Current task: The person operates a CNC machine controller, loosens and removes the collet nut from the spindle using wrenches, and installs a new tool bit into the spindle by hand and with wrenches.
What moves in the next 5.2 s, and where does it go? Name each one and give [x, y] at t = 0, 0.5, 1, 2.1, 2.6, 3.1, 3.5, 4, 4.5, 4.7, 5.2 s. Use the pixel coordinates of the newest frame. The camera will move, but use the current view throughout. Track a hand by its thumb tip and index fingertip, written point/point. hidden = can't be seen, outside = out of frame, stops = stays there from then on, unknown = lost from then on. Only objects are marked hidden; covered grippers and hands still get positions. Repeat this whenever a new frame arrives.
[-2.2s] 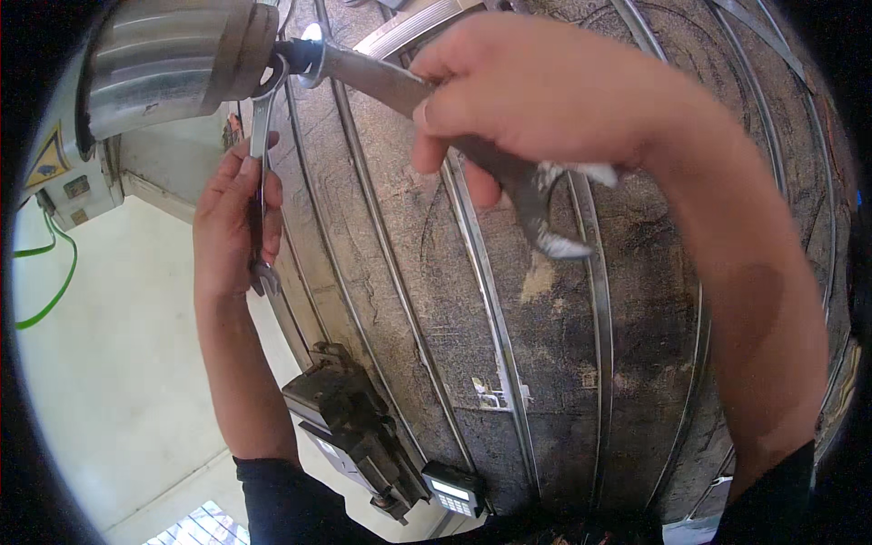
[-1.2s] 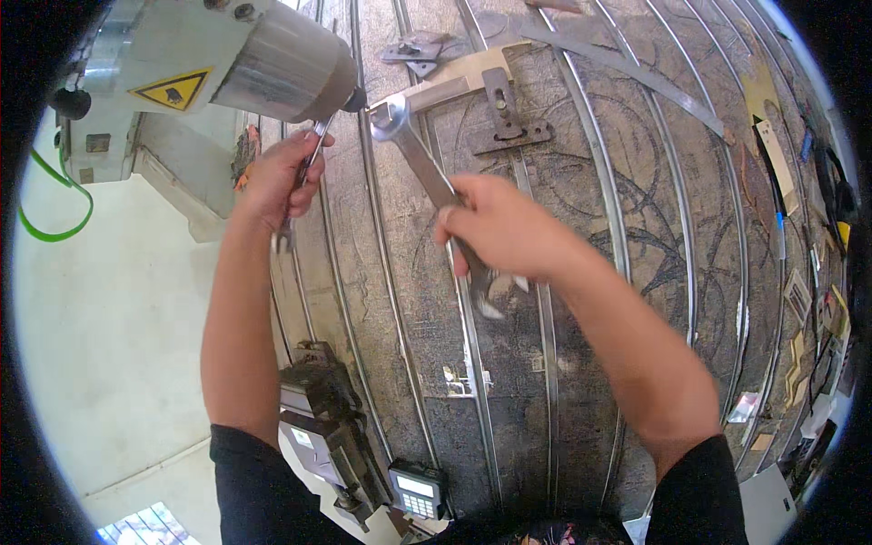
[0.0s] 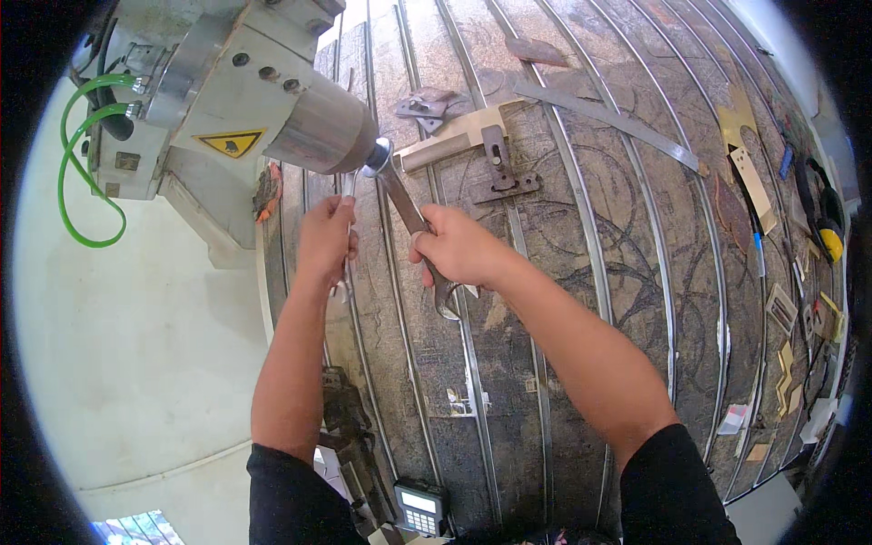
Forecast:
large dark open-end wrench: [416, 225] [406, 252] [408, 226] [458, 201] [449, 215] [440, 197] [416, 296] [434, 209] [478, 185] [453, 203] [441, 197]
small silver open-end wrench: [345, 232] [394, 211] [348, 218] [346, 206] [365, 207] [386, 208] [405, 209] [361, 197] [325, 187] [339, 201] [356, 230]
left hand: [351, 196]/[356, 204] [377, 166]/[386, 176] [361, 187]/[365, 194] [355, 203]/[349, 213] [316, 153]/[316, 145] [330, 178]/[324, 171] [397, 176]/[406, 186] [316, 143]/[321, 132] [331, 189]/[327, 186] [351, 199]/[344, 202] [352, 210]/[373, 241]
right hand: [418, 242]/[416, 243] [409, 272]/[411, 258] [406, 239]/[407, 241] [456, 114]/[446, 137] [460, 237]/[448, 220] [454, 218]/[444, 194] [426, 326]/[425, 293] [448, 229]/[432, 201] [502, 208]/[479, 193] [474, 234]/[458, 212] [472, 231]/[463, 231]

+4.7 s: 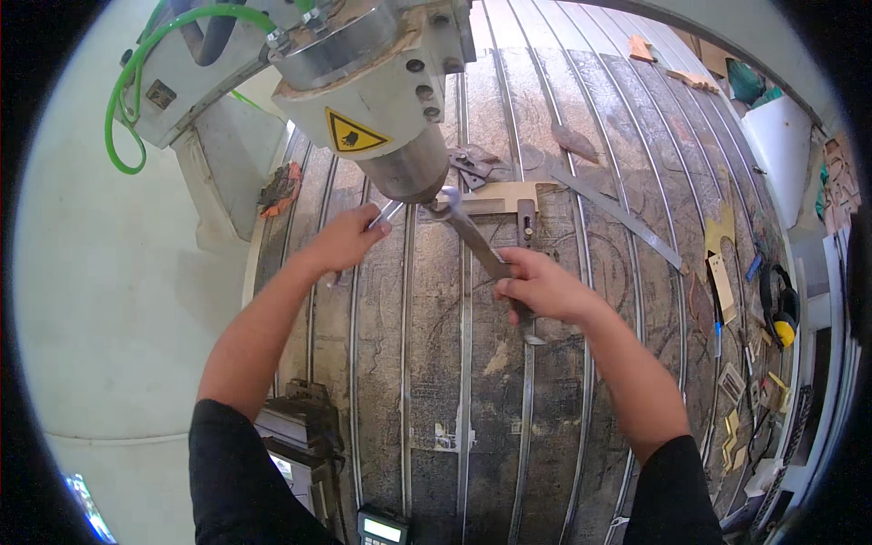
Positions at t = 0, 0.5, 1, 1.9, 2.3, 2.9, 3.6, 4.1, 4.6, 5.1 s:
large dark open-end wrench: [490, 259] [489, 252] [486, 257] [516, 389] stops
small silver open-end wrench: [373, 225] [387, 258] [401, 259] [407, 258] [399, 257] [417, 254] [413, 253] [442, 300] [507, 471] [520, 502]
black collet nut: [431, 203] [434, 201] [432, 205] [439, 206] hidden hidden hidden [534, 284] [551, 492] [428, 541]
left hand: [388, 227]/[376, 227] [389, 238]/[401, 273] [401, 239]/[409, 270] [415, 231]/[425, 248] [410, 232]/[417, 246] [429, 228]/[436, 243] [425, 227]/[433, 242] [453, 307]/[458, 315] [537, 478]/[537, 454] outside/[402, 537]
right hand: [501, 289]/[486, 267] [506, 286]/[492, 284] [503, 295]/[497, 298] [438, 199]/[442, 162] [410, 211]/[412, 181] [434, 193]/[437, 168] [429, 197]/[435, 168] [517, 292]/[526, 272] [543, 500]/[559, 480] outside

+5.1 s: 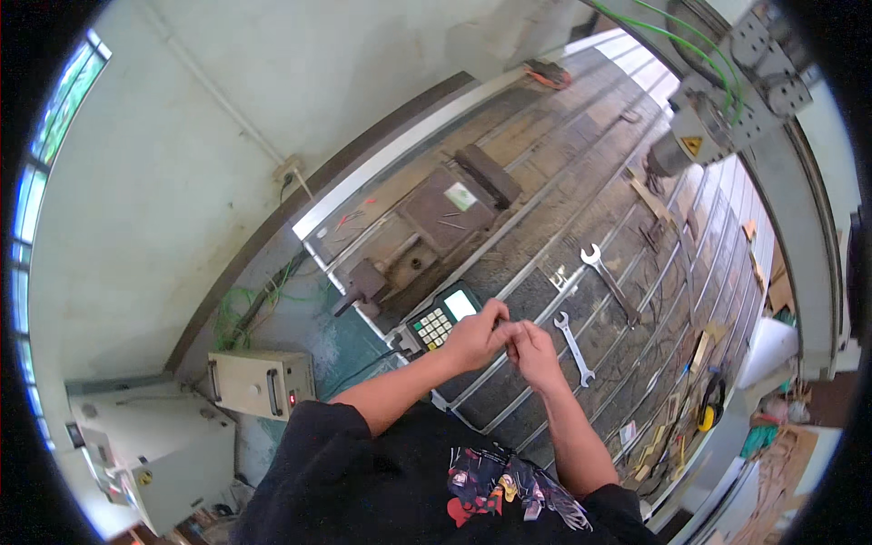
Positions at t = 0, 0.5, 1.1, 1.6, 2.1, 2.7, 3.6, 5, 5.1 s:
black collet nut: [510, 335] [367, 303] [471, 317] [519, 324] [538, 346] [443, 307] [413, 339] [624, 241] [620, 239]
thin metal router bit: [452, 225] [452, 225] [452, 225] [452, 225] [452, 225] [452, 225] [475, 252] hidden hidden
small dark collet: [416, 262] [416, 262] [416, 262] [418, 260] [420, 259] [433, 302] hidden hidden hidden
left hand: [513, 326]/[502, 316] [366, 302]/[370, 301] [469, 300]/[463, 310] [432, 219]/[421, 215] [427, 272]/[418, 255] [439, 314]/[442, 300] [422, 344]/[418, 326] [618, 224]/[623, 241] [606, 219]/[618, 237]
right hand: [512, 327]/[510, 341] [476, 203]/[479, 195] [457, 323]/[476, 305] [514, 325]/[522, 306] [526, 352]/[543, 334] [449, 325]/[443, 293] [486, 258]/[483, 251] [629, 255]/[640, 232] [629, 250]/[646, 226]

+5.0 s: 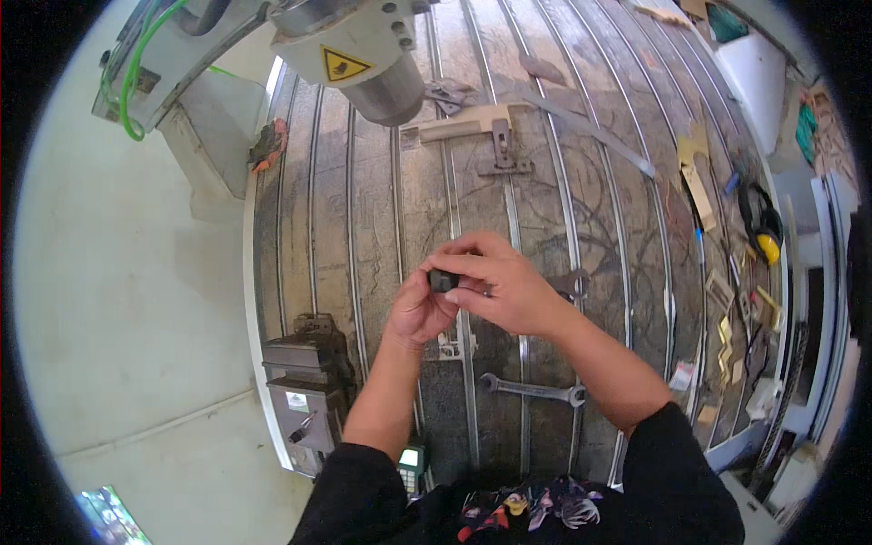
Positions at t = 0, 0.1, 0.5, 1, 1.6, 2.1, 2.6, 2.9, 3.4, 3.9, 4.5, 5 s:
black collet nut: [443, 279] [431, 293] [452, 278] [422, 135] [412, 122] [408, 126] [405, 122] [411, 120] [404, 125] stops
thin metal router bit: hidden hidden hidden hidden hidden hidden hidden hidden [527, 181] [500, 216] [410, 147] [409, 130]
left hand: [415, 271]/[459, 250] [394, 289]/[446, 258] [439, 274]/[438, 261] [405, 141]/[397, 149] [374, 121]/[367, 105] [385, 137]/[375, 117] [376, 129]/[363, 110] [405, 125]/[394, 110] [390, 178]/[389, 173] [479, 224]/[479, 206] [391, 137]/[385, 131] [390, 129]/[389, 122]
right hand: [458, 303]/[444, 252] [444, 310]/[430, 254] [459, 296]/[448, 259] [409, 151]/[417, 134] [395, 136]/[394, 120] [395, 138]/[393, 121] [392, 138]/[391, 114] [397, 137]/[395, 116] [543, 195]/[542, 185] [519, 222]/[519, 220] [425, 142]/[425, 143] [412, 132]/[406, 133]

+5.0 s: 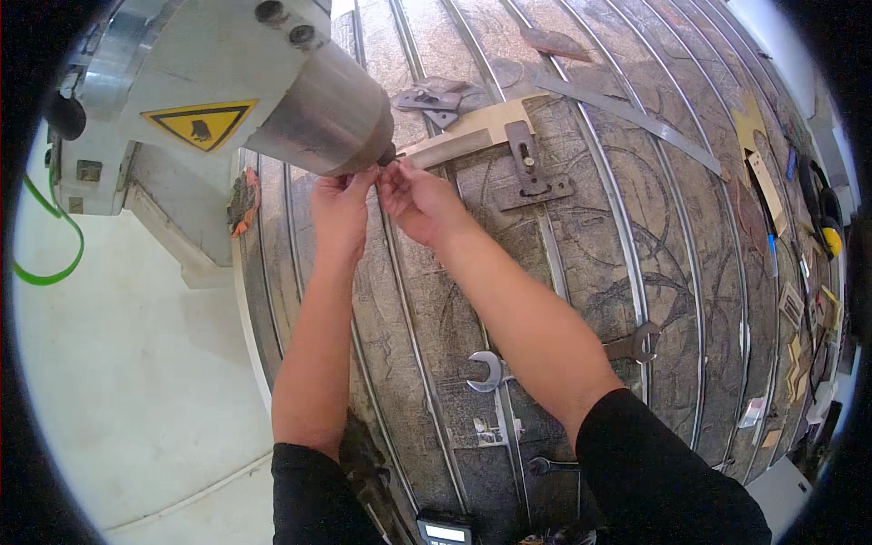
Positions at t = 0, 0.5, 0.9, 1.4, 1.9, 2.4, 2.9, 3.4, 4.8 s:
black collet nut: [387, 154] [387, 154] [389, 160] hidden hidden hidden [391, 156] [368, 146] [384, 152]
left hand: [370, 164]/[367, 154] [374, 159]/[362, 148] [386, 139]/[332, 132] [377, 138]/[334, 131] [385, 139]/[343, 134] [382, 139]/[344, 132] [382, 151]/[360, 142] [373, 134]/[349, 128] [377, 144]/[348, 132]
right hand: [404, 158]/[397, 161] [392, 155]/[379, 151] [398, 145]/[372, 147] [404, 140]/[366, 144] [409, 134]/[367, 143] [404, 136]/[365, 142] [414, 142]/[382, 150] [379, 153]/[368, 145] [389, 148]/[369, 143]

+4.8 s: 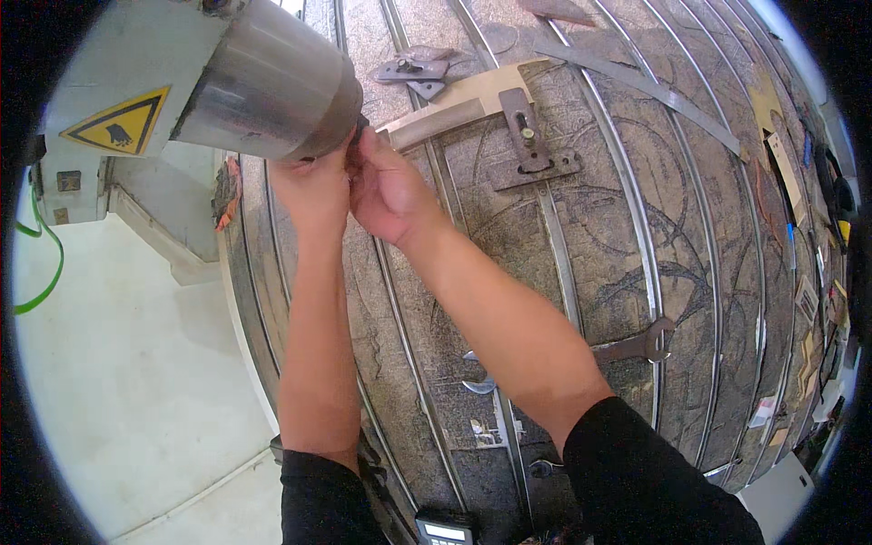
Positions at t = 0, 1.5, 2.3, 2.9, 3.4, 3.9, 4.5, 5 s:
small silver open-end wrench: [553, 469] [553, 469] [553, 469] [553, 469] [553, 469] [553, 469] [512, 415] [310, 248]
black collet nut: [360, 129] [328, 123] [332, 125] [338, 126] [347, 116] [360, 119] [375, 123] [343, 123]
left hand: [351, 122]/[319, 110] [321, 111]/[294, 96] [321, 115]/[289, 99] [323, 115]/[295, 101] [343, 114]/[308, 96] [513, 370]/[494, 338] [498, 444]/[498, 430] [321, 243]/[330, 247]
right hand: [365, 125]/[343, 121] [352, 139]/[375, 108] [352, 128]/[374, 98] [349, 143]/[364, 106] [335, 144]/[351, 121] [343, 135]/[351, 98] [379, 145]/[364, 116] [328, 148]/[344, 119]

